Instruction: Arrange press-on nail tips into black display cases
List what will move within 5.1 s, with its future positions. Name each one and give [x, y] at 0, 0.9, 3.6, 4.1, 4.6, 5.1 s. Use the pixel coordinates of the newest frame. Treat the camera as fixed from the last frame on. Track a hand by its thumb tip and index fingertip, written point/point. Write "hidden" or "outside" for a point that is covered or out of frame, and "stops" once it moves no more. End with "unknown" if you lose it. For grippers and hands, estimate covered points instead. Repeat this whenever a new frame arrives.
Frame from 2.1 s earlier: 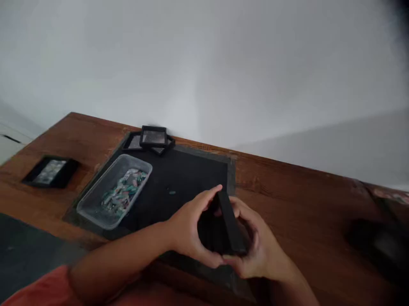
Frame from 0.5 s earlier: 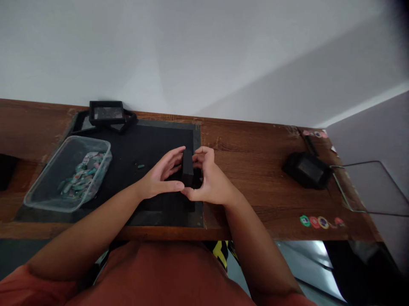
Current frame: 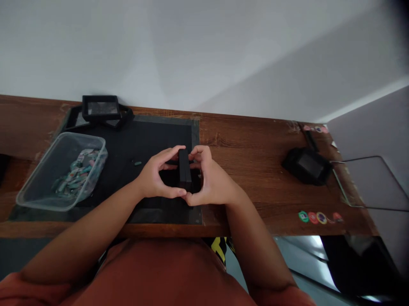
black hinged display case: [185, 168] [189, 161] [176, 147] stops
left hand: [183, 194]/[187, 147] [167, 165]/[183, 139] [173, 165]/[167, 162] [79, 172]/[76, 163] [101, 171]/[97, 165] [81, 157]/[74, 156]
right hand: [182, 196]/[190, 157] [206, 161]/[195, 154] unknown

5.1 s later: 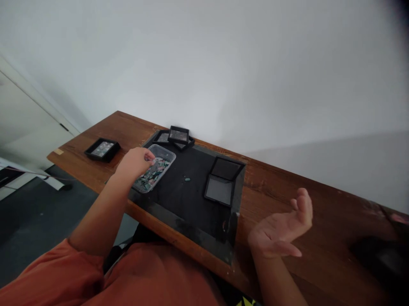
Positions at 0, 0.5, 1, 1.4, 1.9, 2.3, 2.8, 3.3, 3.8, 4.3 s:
pink and white nail tip: [153, 161] [217, 178] [232, 191] [231, 190] [230, 185] [221, 179] stops
left hand: [157, 160]/[153, 158] [214, 178]/[219, 177] [236, 187]/[232, 186] [235, 189]/[231, 185] [234, 185]/[229, 180] [226, 179]/[222, 173] [221, 177]/[219, 175] [222, 179]/[223, 179] [219, 181]/[222, 181] [219, 176]/[221, 176]
right hand: [292, 248]/[305, 199] [242, 207]/[254, 186] [227, 194]/[230, 194] [227, 192]/[231, 195] [228, 191]/[232, 196] [235, 184]/[240, 190] [234, 187]/[237, 191] [235, 183]/[235, 187] stops

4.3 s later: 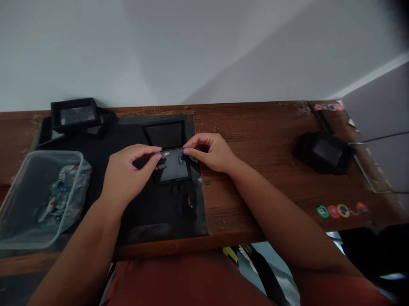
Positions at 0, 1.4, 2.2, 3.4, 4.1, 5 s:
left hand: [159, 155]/[163, 151] [162, 172]/[161, 171] [158, 161]/[154, 165] [166, 157]/[164, 155] [165, 164]/[162, 158] [168, 163]/[167, 156]
right hand: [179, 152]/[185, 151] [193, 148]/[191, 146] [189, 154]/[187, 149] [192, 148]/[191, 150] [189, 156]/[189, 150] [192, 152]/[188, 149]

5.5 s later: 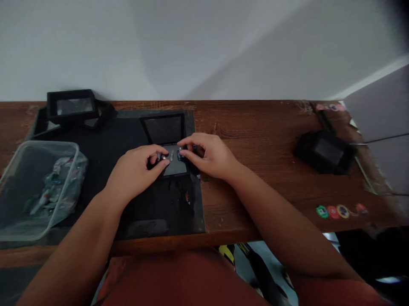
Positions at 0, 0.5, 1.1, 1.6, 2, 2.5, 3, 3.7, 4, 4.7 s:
dark purple patterned nail tip: hidden hidden [194, 143] [194, 142] [194, 141] [183, 146] [181, 152] [182, 151] [181, 154] [186, 146]
left hand: [166, 161]/[166, 156] [164, 162]/[161, 154] [163, 163]/[161, 156] [161, 168]/[160, 158] [162, 168]/[158, 161] [160, 163]/[158, 157] [166, 160]/[162, 150] [165, 157]/[170, 156] [164, 157]/[174, 157] [178, 164]/[179, 156]
right hand: [180, 152]/[176, 148] [176, 159]/[172, 154] [206, 140]/[198, 131] [195, 146]/[191, 138] [195, 146]/[193, 138] [183, 154]/[181, 144] [181, 162]/[180, 151] [182, 159]/[182, 149] [181, 162]/[181, 152] [187, 152]/[184, 142]

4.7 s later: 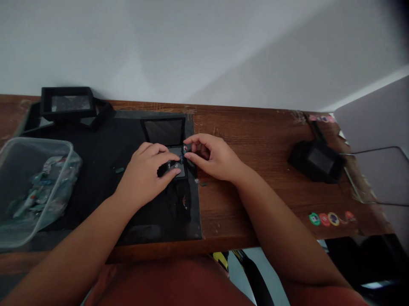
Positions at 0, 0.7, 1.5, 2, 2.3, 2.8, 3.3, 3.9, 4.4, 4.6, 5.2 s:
dark purple patterned nail tip: [185, 150] [181, 157] [180, 159] [182, 157] [183, 158] [183, 157] [182, 158] [179, 164] [181, 161] [182, 159] [184, 154]
left hand: [176, 167]/[178, 159] [175, 162]/[171, 165] [156, 168]/[162, 156] [159, 165]/[164, 158] [162, 162]/[164, 156] [167, 166]/[167, 158] [169, 166]/[169, 166] [168, 166]/[168, 166] [172, 167]/[170, 161] [173, 166]/[174, 157] [177, 168]/[179, 158]
right hand: [186, 155]/[183, 145] [183, 163]/[180, 153] [181, 167]/[180, 158] [183, 164]/[182, 155] [184, 165]/[182, 157] [185, 164]/[182, 156] [183, 165]/[181, 155] [180, 172]/[178, 163] [181, 169]/[180, 159] [182, 167]/[182, 158] [185, 161]/[184, 151]

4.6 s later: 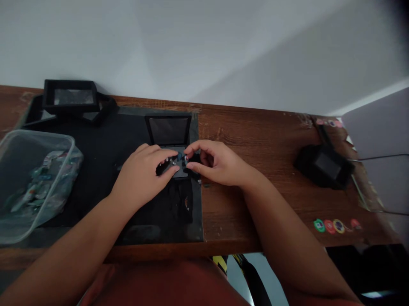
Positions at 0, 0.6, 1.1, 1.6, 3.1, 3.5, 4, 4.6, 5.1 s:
dark purple patterned nail tip: [186, 158] [188, 154] [186, 157] [194, 147] [189, 151] [189, 152] [190, 152] [186, 156] [186, 157]
left hand: [176, 166]/[177, 156] [180, 168]/[182, 158] [178, 166]/[179, 161] [173, 152]/[175, 152] [185, 165]/[185, 158] [183, 163]/[183, 157] [178, 159]/[179, 151] [177, 165]/[179, 163] [177, 165]/[179, 163]
right hand: [186, 167]/[185, 157] [189, 161]/[187, 151] [186, 163]/[185, 154] [192, 153]/[190, 143] [188, 157]/[188, 149] [188, 158]/[188, 149] [187, 158]/[188, 150] [185, 162]/[184, 154] [186, 162]/[184, 155]

